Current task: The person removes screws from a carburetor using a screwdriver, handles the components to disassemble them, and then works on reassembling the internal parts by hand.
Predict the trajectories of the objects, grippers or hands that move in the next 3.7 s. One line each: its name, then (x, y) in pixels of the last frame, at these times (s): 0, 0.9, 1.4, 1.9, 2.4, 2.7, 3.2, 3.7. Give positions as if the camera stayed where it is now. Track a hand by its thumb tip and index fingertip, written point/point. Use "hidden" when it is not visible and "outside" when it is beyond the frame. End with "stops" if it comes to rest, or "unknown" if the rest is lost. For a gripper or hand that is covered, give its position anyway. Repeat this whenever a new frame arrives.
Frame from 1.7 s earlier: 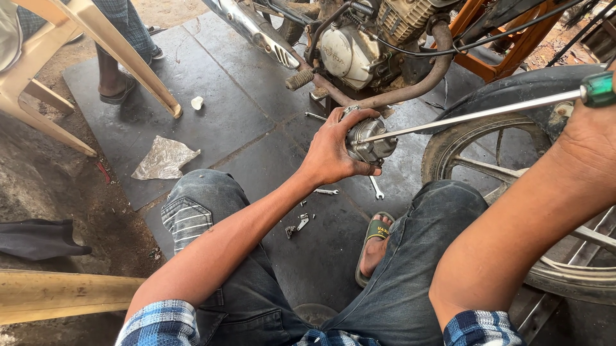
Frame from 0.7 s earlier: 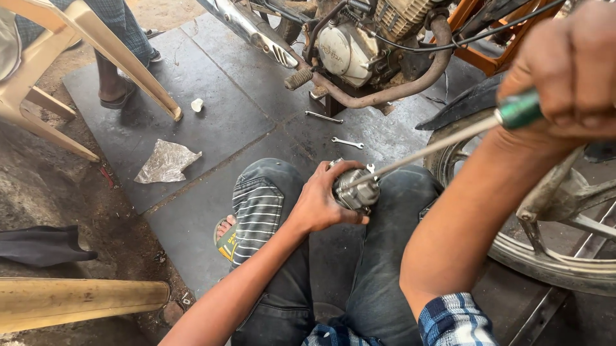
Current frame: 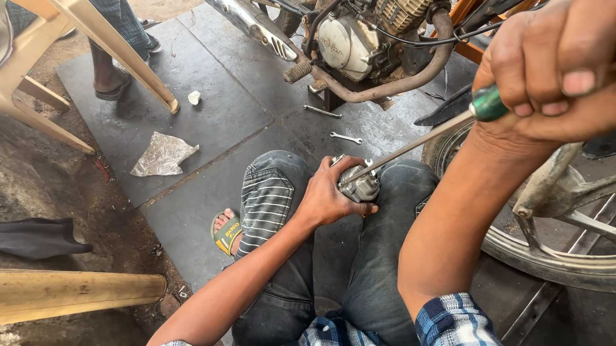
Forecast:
long green-handled screwdriver: (448, 126) (452, 147) (469, 157) (470, 160) (474, 156) (458, 153) (432, 156) (439, 148)
right hand: (604, 55)/(587, 84) outside/(588, 132) outside/(608, 166) outside/(608, 158) (606, 127)/(604, 157) (567, 138)/(580, 159) (546, 155)/(553, 158) (558, 138)/(507, 146)

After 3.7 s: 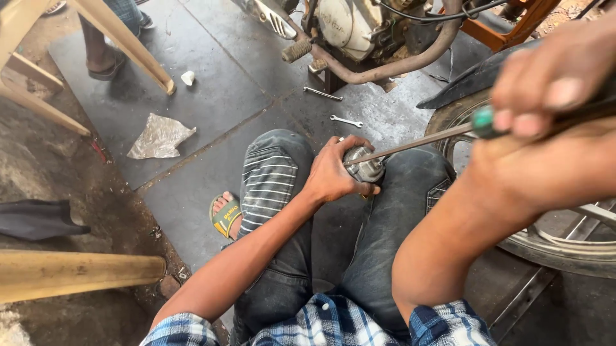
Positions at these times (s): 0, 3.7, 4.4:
metal carburetor: (364, 164) (320, 146) (318, 150)
long green-handled screwdriver: (457, 131) hidden (470, 114)
left hand: (375, 194)/(368, 148) (335, 179)/(331, 122) (332, 181)/(325, 130)

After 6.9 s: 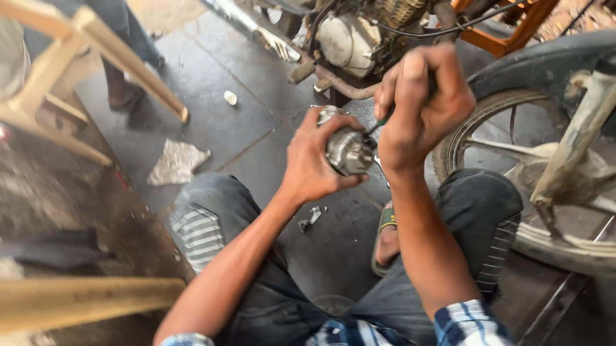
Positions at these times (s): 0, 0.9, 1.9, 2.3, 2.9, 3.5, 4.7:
metal carburetor: (347, 150) (327, 186) (352, 281) (355, 288) (345, 286) (312, 172) (334, 109)
long green-handled screwdriver: (382, 121) (481, 169) (382, 160) (359, 208) (347, 206) (335, 242) (335, 242)
left hand: (360, 178)/(352, 127) (343, 166)/(331, 157) (291, 194)/(293, 188) (361, 278)/(367, 259) (357, 279)/(359, 266) (318, 179)/(321, 165) (309, 92)/(325, 116)
right hand: (429, 59)/(409, 79) (615, 103)/(572, 121) (413, 93)/(408, 107) (362, 153)/(359, 159) (348, 164)/(345, 171) (345, 162)/(342, 159) (351, 145)/(355, 103)

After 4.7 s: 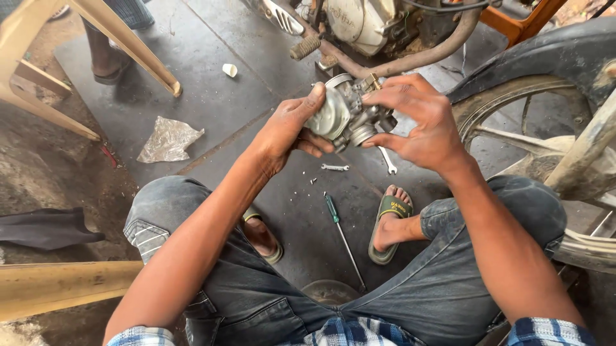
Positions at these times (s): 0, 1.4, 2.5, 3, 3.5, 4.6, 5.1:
metal carburetor: (348, 111) (340, 114) (320, 82) (321, 112) (324, 113) (325, 108) (323, 108)
left hand: (316, 86)/(333, 110) (316, 78)/(340, 71) (306, 63)/(300, 36) (305, 70)/(321, 64) (307, 75)/(320, 68) (304, 66)/(320, 63) (311, 67)/(318, 56)
right hand: (364, 146)/(369, 99) (373, 143)/(374, 103) (375, 72)/(383, 49) (354, 124)/(360, 78) (349, 120)/(385, 79) (351, 118)/(356, 68) (357, 121)/(354, 74)

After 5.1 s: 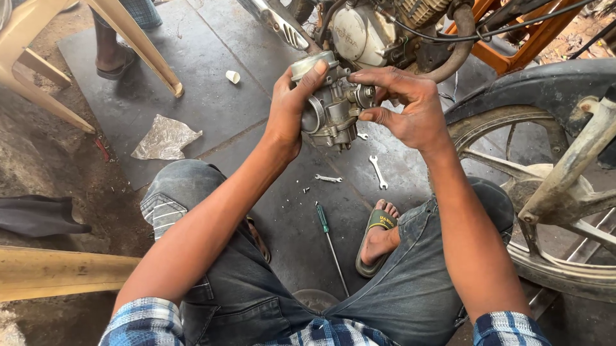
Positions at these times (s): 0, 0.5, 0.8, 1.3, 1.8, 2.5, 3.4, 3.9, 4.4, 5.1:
metal carburetor: (331, 102) (343, 95) (355, 93) (361, 95) (362, 96) (366, 98) (345, 105) (358, 122) (356, 130) (362, 122)
left hand: (320, 68)/(325, 61) (316, 68)/(309, 58) (371, 132)/(327, 57) (386, 149)/(319, 50) (386, 145)/(319, 51) (387, 152)/(324, 53) (313, 73)/(348, 83) (336, 129)/(349, 81) (338, 141)/(349, 84) (335, 125)/(336, 69)
right hand: (358, 122)/(358, 79) (382, 99)/(375, 65) (405, 87)/(389, 59) (408, 89)/(394, 64) (401, 88)/(398, 70) (406, 89)/(398, 68) (378, 106)/(379, 71) (387, 102)/(385, 82) (374, 106)/(372, 90) (397, 100)/(385, 81)

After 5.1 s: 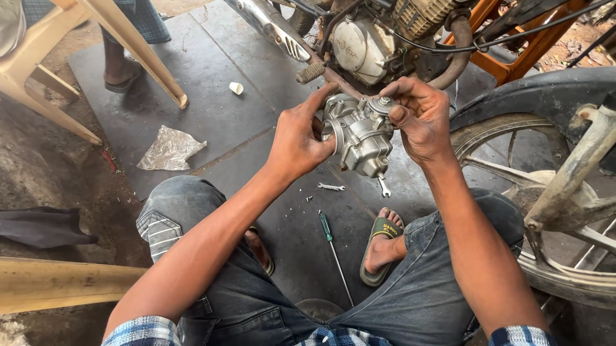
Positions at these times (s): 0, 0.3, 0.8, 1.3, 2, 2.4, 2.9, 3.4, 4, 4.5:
metal carburetor: (360, 135) (365, 137) (364, 132) (341, 132) (353, 149) (356, 157) (359, 156) (363, 162) (364, 168) (352, 159)
left hand: (334, 137)/(334, 83) (338, 142)/(337, 88) (348, 130)/(333, 104) (339, 133)/(327, 91) (349, 138)/(342, 104) (355, 149)/(355, 110) (357, 146)/(355, 112) (359, 152)/(360, 116) (363, 161)/(368, 120) (352, 149)/(355, 115)
right hand: (393, 114)/(382, 95) (390, 118)/(382, 101) (394, 110)/(387, 91) (369, 132)/(360, 106) (377, 159)/(368, 124) (377, 169)/(373, 140) (384, 166)/(385, 139) (387, 174)/(386, 144) (386, 181)/(387, 155) (384, 174)/(384, 148)

